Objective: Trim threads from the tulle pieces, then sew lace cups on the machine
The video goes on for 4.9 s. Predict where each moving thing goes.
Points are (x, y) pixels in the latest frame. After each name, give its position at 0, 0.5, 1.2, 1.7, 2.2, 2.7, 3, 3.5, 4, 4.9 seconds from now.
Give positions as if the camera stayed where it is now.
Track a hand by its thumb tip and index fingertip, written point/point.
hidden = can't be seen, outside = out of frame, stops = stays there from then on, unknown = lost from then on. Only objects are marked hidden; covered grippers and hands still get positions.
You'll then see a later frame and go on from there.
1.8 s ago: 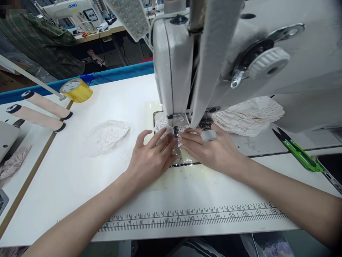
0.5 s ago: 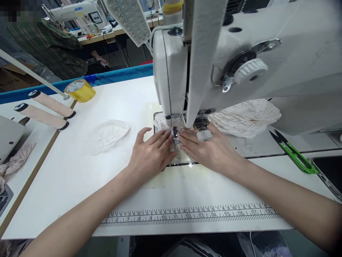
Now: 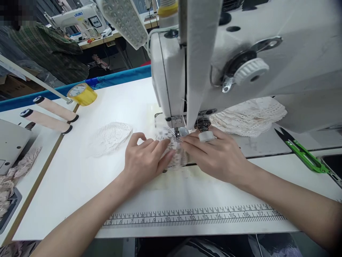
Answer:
pale pink lace cup: (172, 143) (183, 160) (184, 158) (179, 146) (181, 150) (181, 150) (179, 146) (174, 137) (167, 132) (166, 125)
left hand: (172, 148)/(169, 141) (177, 154)/(179, 143) (178, 154)/(178, 142) (176, 162)/(177, 160) (173, 161)/(180, 150) (174, 158)/(180, 148) (173, 155)/(180, 145) (172, 154)/(180, 145) (173, 152)/(179, 143) (175, 149)/(175, 137)
right hand: (193, 144)/(183, 144) (193, 145)/(187, 146) (190, 144)/(188, 145) (187, 157)/(186, 151) (191, 153)/(184, 156) (191, 152)/(184, 154) (190, 148)/(182, 150) (190, 147)/(181, 149) (191, 145)/(181, 146) (193, 142)/(182, 139)

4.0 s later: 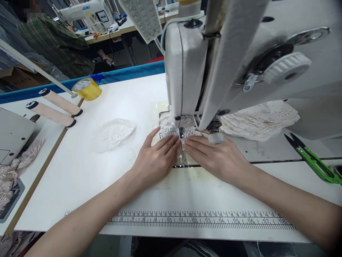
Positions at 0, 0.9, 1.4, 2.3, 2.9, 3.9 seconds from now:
pale pink lace cup: (172, 131) (171, 124) (165, 125) (191, 190) (191, 189) (195, 195)
left hand: (177, 153)/(184, 143) (179, 149)/(180, 137) (180, 155)/(174, 145) (177, 152)/(180, 155) (174, 155)/(176, 165) (181, 164)/(185, 168)
right hand: (196, 146)/(186, 147) (199, 143)/(187, 139) (192, 152)/(180, 149) (195, 160)/(193, 157) (196, 157)/(190, 154) (203, 174)/(196, 178)

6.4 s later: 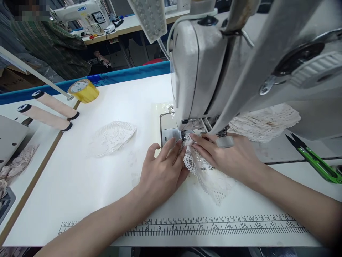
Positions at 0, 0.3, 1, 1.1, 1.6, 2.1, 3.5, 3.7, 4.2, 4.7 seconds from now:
pale pink lace cup: (205, 172) (205, 157) (194, 139) (194, 139) (193, 141) (192, 137) (200, 150) (201, 153) (173, 151) (160, 135)
left hand: (186, 162)/(187, 148) (189, 161)/(188, 145) (182, 139)/(184, 146) (181, 141)/(184, 146) (184, 161)/(187, 154) (182, 152)/(186, 144) (184, 153)/(189, 144) (190, 163)/(187, 149) (150, 140)/(158, 133) (185, 163)/(187, 149)
right hand: (197, 145)/(197, 140) (212, 137)/(199, 141) (196, 143)/(194, 142) (196, 147)/(194, 146) (198, 152)/(192, 153) (199, 146)/(191, 146) (203, 141)/(193, 140) (212, 137)/(202, 142) (214, 148)/(193, 148) (208, 152)/(192, 152)

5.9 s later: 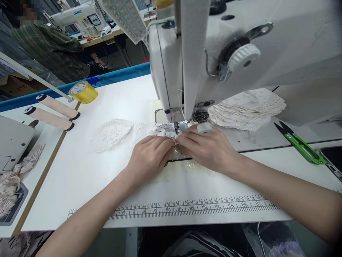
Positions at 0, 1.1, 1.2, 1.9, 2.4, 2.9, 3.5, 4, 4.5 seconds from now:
pale pink lace cup: (158, 133) (156, 136) (155, 135) (157, 131) (156, 132) (156, 125) (152, 120) (152, 191) (106, 135)
left hand: (171, 147)/(175, 145) (173, 153)/(181, 143) (173, 152)/(181, 143) (172, 145)/(180, 137) (173, 151)/(181, 143) (172, 143)/(178, 136) (163, 136)/(167, 126) (137, 188)/(139, 189) (94, 123)/(98, 127)
right hand: (187, 138)/(183, 142) (186, 149)/(182, 147) (188, 148)/(181, 147) (184, 145)/(179, 141) (189, 143)/(182, 142) (184, 140)/(181, 136) (186, 140)/(185, 135) (150, 178)/(153, 185) (110, 122)/(113, 127)

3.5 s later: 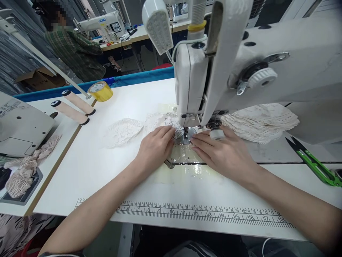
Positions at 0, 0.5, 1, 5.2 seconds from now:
pale pink lace cup: (163, 122) (165, 186) (121, 131) (122, 130)
left hand: (173, 139)/(176, 130) (147, 184)/(148, 185) (109, 120)/(111, 124) (122, 198)/(125, 178)
right hand: (195, 145)/(193, 140) (160, 176)/(161, 183) (125, 120)/(126, 125) (247, 126)/(245, 120)

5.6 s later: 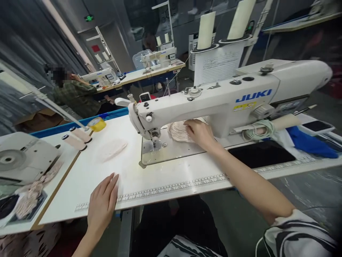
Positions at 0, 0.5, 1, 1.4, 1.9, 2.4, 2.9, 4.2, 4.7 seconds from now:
pale pink lace cup: (182, 130) (182, 129) (183, 132) (175, 185) (159, 181) (158, 172) (158, 172) (159, 174) (162, 175)
left hand: (115, 188)/(118, 175) (115, 190)/(118, 174) (126, 185)/(124, 169) (155, 173)/(155, 173) (152, 161)/(152, 160) (146, 155)/(145, 156) (146, 155)/(145, 156) (144, 159)/(152, 155) (151, 158)/(150, 150)
right hand: (189, 126)/(184, 125) (184, 126)/(185, 130) (172, 138)/(174, 138) (167, 176)/(169, 175) (153, 164)/(156, 163) (156, 152)/(153, 151) (156, 154)/(152, 153) (155, 162)/(153, 164) (154, 151)/(154, 154)

